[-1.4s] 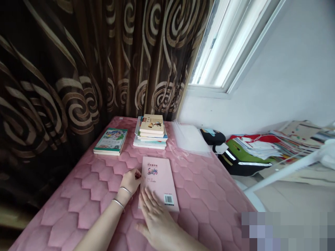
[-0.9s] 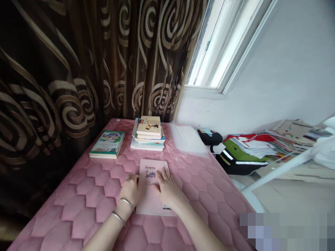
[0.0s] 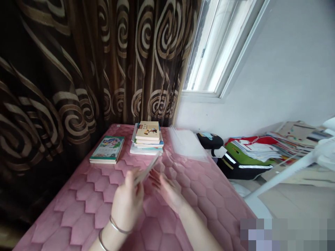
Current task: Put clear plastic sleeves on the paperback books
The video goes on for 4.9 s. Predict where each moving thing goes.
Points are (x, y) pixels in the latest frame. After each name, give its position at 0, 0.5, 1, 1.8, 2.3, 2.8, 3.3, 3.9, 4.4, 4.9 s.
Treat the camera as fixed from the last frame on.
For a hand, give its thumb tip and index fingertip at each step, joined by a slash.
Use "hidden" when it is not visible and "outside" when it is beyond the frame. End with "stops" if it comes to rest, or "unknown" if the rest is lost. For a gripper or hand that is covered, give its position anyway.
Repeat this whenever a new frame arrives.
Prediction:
pink paperback book in a clear sleeve: (147, 170) (156, 191) (155, 189) (155, 191) (156, 192) (156, 191) (156, 190) (154, 191) (156, 191) (155, 176)
left hand: (140, 185)/(142, 173) (178, 220)/(178, 205) (139, 182)/(136, 177) (148, 186)/(151, 173) (150, 176)/(146, 165) (146, 176)/(144, 166) (147, 176)/(144, 165) (147, 204)/(150, 187) (141, 218)/(142, 198) (143, 198)/(143, 185)
right hand: (160, 175)/(151, 170) (166, 175)/(163, 179) (167, 174)/(167, 168) (164, 179)/(162, 171) (165, 179)/(162, 171) (148, 180)/(151, 168) (146, 201)/(150, 183) (157, 202)/(158, 186) (164, 223)/(163, 196) (163, 200)/(161, 180)

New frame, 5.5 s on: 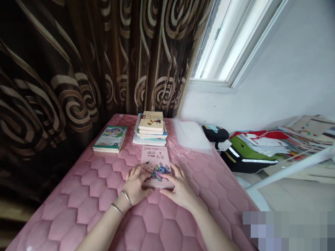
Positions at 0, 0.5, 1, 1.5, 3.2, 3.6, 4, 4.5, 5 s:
left hand: (149, 189)/(151, 176) (147, 186)/(149, 181) (141, 189)/(143, 177) (148, 190)/(150, 179) (142, 190)/(145, 176) (130, 172)/(133, 163) (134, 169)/(136, 158) (140, 179)/(144, 168) (147, 179)/(151, 175)
right hand: (162, 190)/(161, 176) (159, 187)/(158, 183) (174, 188)/(168, 183) (165, 189)/(164, 182) (160, 151)/(162, 150) unknown

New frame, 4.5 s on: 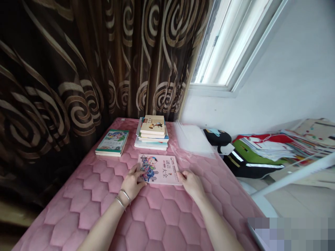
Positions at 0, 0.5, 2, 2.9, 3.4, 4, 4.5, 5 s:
left hand: (143, 183)/(146, 172) (149, 183)/(154, 179) (152, 184)/(152, 180) (136, 181)/(140, 178) (135, 182)/(139, 181) (141, 181)/(143, 180) (138, 179)/(144, 169) (147, 184)/(153, 181)
right hand: (180, 172)/(182, 180) (160, 182)/(160, 183) (163, 184)/(165, 180) (182, 184)/(175, 178) (167, 160)/(166, 158) (170, 164)/(173, 164) (170, 171)/(171, 177) (170, 175)/(171, 178)

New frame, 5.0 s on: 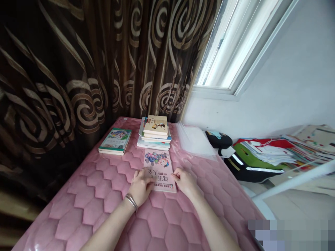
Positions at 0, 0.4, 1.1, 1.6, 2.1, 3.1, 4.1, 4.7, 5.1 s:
left hand: (150, 183)/(155, 180) (154, 190)/(157, 186) (142, 190)/(147, 184) (154, 191)/(157, 186) (145, 189)/(148, 185) (141, 188)/(146, 177) (141, 175)/(143, 174) (154, 181)/(157, 180) (142, 179)/(143, 181)
right hand: (172, 175)/(173, 178) (160, 192)/(163, 189) (178, 192)/(176, 189) (161, 192)/(164, 188) (174, 192)/(173, 187) (162, 153)/(164, 153) (180, 170)/(182, 178) (159, 181)/(158, 181) (171, 182)/(170, 183)

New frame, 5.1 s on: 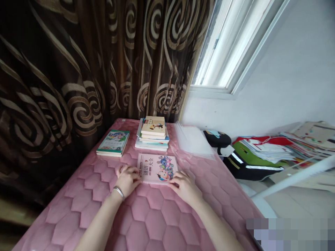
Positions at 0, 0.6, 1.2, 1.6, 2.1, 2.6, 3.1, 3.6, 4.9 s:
pink paperback book in a clear sleeve: (158, 168) (158, 169) (157, 168) (158, 169) (158, 169) (159, 175) (156, 176) (157, 173) (168, 178)
left hand: (141, 180)/(141, 182) (146, 183)/(148, 181) (142, 181)/(143, 181) (136, 181)/(137, 180) (137, 184)/(139, 177) (132, 174)/(134, 168) (142, 176)/(142, 166) (147, 172)/(145, 165) (143, 175)/(149, 170)
right hand: (169, 183)/(169, 184) (174, 184)/(173, 184) (169, 184)/(169, 183) (182, 184)/(177, 181) (170, 167)/(167, 162) (167, 166)/(174, 169) (166, 174)/(168, 184) (169, 170)/(166, 173) (173, 173)/(168, 169)

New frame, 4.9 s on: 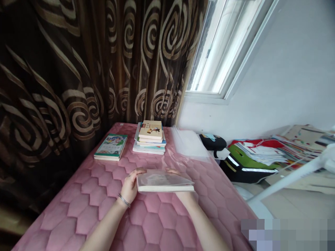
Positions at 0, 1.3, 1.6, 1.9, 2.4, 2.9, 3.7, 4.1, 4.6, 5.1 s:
pink paperback book in a clear sleeve: (164, 181) (140, 166) (119, 155) (112, 142) stops
left hand: (140, 178)/(146, 173) (127, 170)/(127, 169) (110, 158)/(108, 159) (101, 147)/(100, 146) (97, 157)/(99, 151) (97, 158)/(99, 152) (95, 158)/(96, 151) (134, 180)/(135, 174) (149, 187)/(147, 178) (148, 183)/(147, 177)

